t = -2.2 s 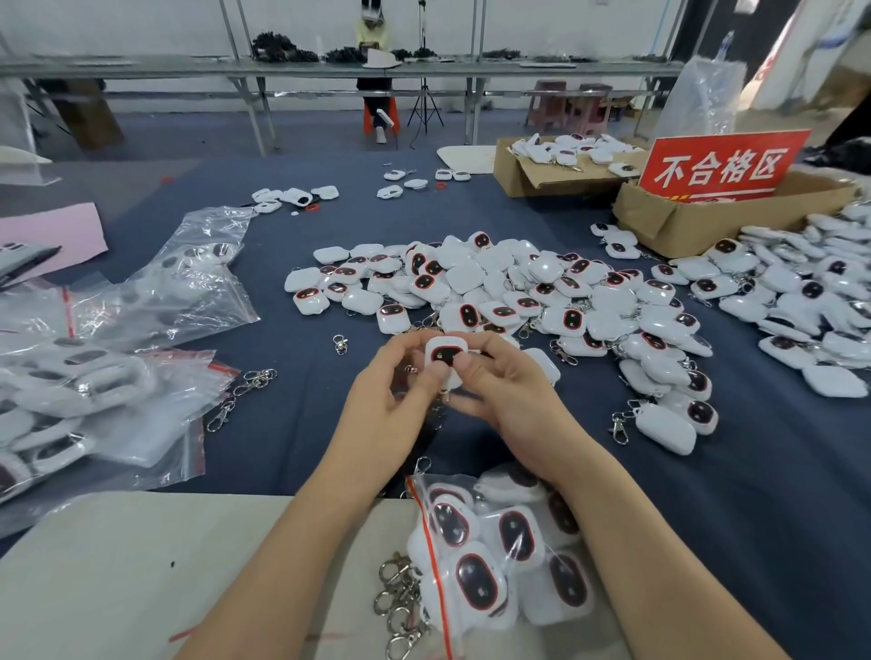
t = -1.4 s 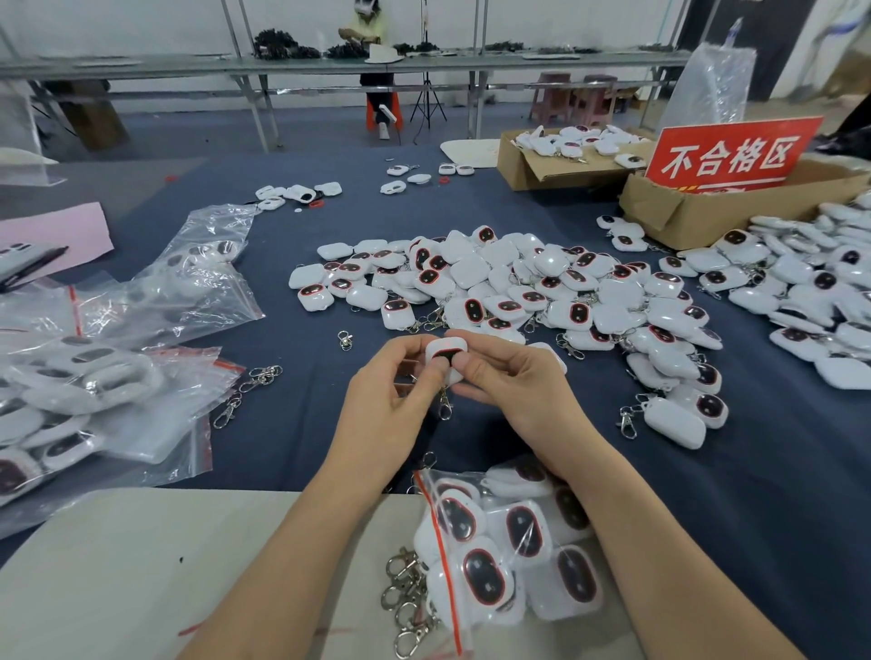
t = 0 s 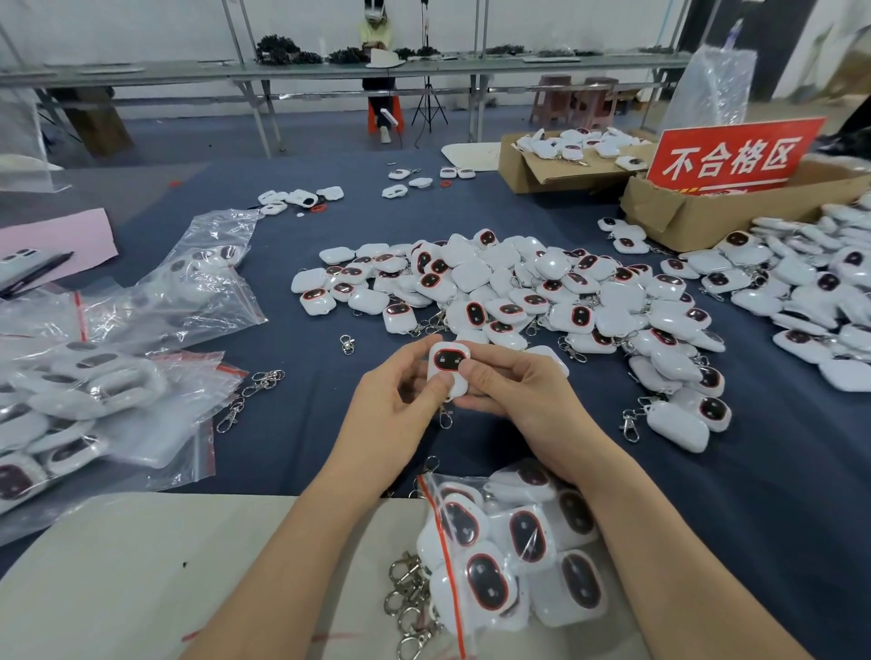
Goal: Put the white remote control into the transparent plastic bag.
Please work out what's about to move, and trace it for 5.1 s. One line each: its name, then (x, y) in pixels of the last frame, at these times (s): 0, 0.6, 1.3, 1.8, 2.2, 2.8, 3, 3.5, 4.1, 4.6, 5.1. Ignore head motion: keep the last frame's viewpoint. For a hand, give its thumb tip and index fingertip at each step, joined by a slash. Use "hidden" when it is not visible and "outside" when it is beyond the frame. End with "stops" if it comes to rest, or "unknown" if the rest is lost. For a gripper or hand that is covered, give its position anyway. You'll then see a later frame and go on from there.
left hand: (447, 375)/(447, 338) (446, 365)/(465, 333) (423, 348)/(455, 346) (420, 345)/(458, 356) (431, 348)/(467, 352) (427, 352)/(456, 357) (427, 354)/(453, 359) (439, 353)/(443, 336) (433, 362)/(450, 352) (429, 343)/(455, 343) (423, 352)/(455, 358)
right hand: (458, 358)/(440, 340) (474, 353)/(472, 339) (458, 363)/(454, 342) (456, 366)/(455, 357) (459, 364)/(451, 352) (460, 373)/(454, 359) (463, 374)/(459, 358) (455, 363)/(452, 353) (471, 351)/(462, 349) (464, 360)/(446, 356) (465, 368)/(461, 363)

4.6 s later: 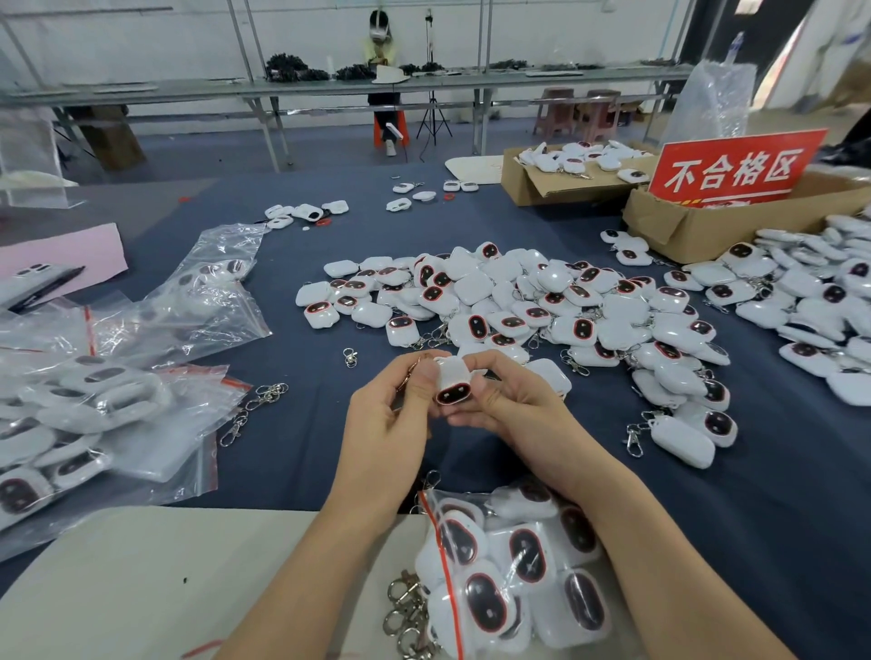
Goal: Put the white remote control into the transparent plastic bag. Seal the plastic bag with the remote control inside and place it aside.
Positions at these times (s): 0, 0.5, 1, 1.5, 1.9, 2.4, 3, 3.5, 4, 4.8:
white keychain remote control: (453, 381) (452, 383) (460, 378) (458, 374) (445, 368) (393, 547) (509, 539) hidden hidden hidden
clear zip bag of white remotes: (512, 567) (512, 567) (512, 567) (512, 567) (512, 567) (530, 575) (562, 569) (540, 488) (519, 501) (464, 548)
left hand: (430, 357)/(456, 357) (424, 366)/(456, 373) (442, 373)/(456, 377) (438, 369)/(456, 372) (425, 368)/(439, 370) (365, 535)/(384, 568) (465, 523)/(469, 559) (459, 466)/(495, 417) (429, 477)/(443, 493) (375, 443)/(391, 460)
right hand: (465, 374)/(447, 370) (466, 382)/(462, 378) (483, 350)/(456, 349) (486, 350)/(454, 344) (476, 353)/(452, 342) (425, 471)/(412, 467) (451, 451)/(446, 481) (543, 339)/(523, 360) (579, 360)/(548, 381) (529, 412)/(499, 434)

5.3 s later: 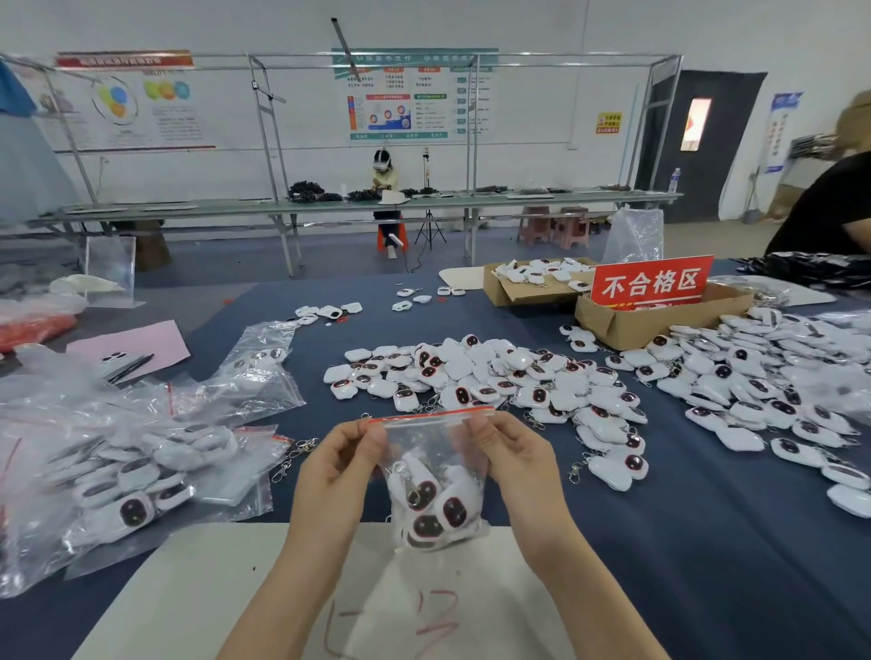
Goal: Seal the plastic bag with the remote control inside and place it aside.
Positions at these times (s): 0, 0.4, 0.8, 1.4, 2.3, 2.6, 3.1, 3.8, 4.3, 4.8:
left hand: (379, 430)/(388, 431) (376, 416)/(389, 425) (373, 418)/(385, 430) (390, 427)/(403, 431) (407, 425)/(417, 428) stops
right hand: (471, 414)/(458, 426) (429, 413)/(423, 416) (438, 404)/(423, 419) (440, 407)/(428, 422) (430, 414)/(416, 423) (416, 433)/(412, 432) (418, 424)/(412, 426) (429, 416)/(420, 425) (438, 405)/(429, 421) (457, 400)/(441, 414)

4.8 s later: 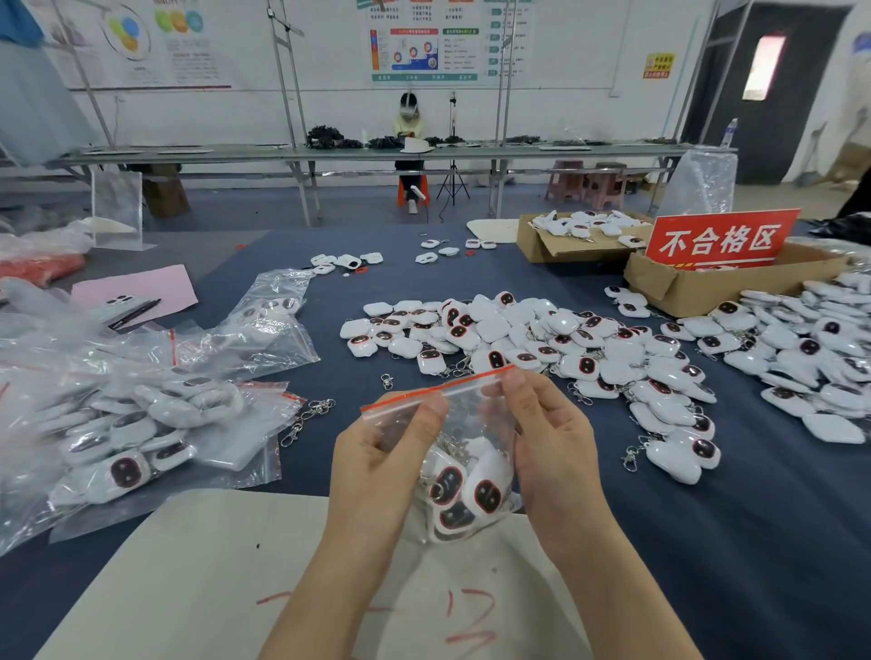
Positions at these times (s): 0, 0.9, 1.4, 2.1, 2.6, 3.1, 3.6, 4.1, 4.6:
clear zip bag of white remotes: (459, 457) (475, 464) (476, 464) (481, 476) (477, 482) (478, 480) (488, 476) (486, 472) (632, 463)
left hand: (438, 397)/(452, 402) (494, 380)/(489, 384) (508, 385)/(485, 401) (461, 428)/(443, 441) (422, 460)/(400, 486) (489, 403)/(472, 405) (459, 432)/(440, 451) (448, 403)/(433, 420) (679, 473)/(631, 435)
right hand: (510, 367)/(483, 382) (499, 382)/(482, 388) (509, 377)/(492, 393) (511, 379)/(482, 390) (513, 375)/(480, 387) (503, 382)/(479, 390) (527, 375)/(507, 381) (471, 444)/(460, 435) (641, 418)/(606, 439)

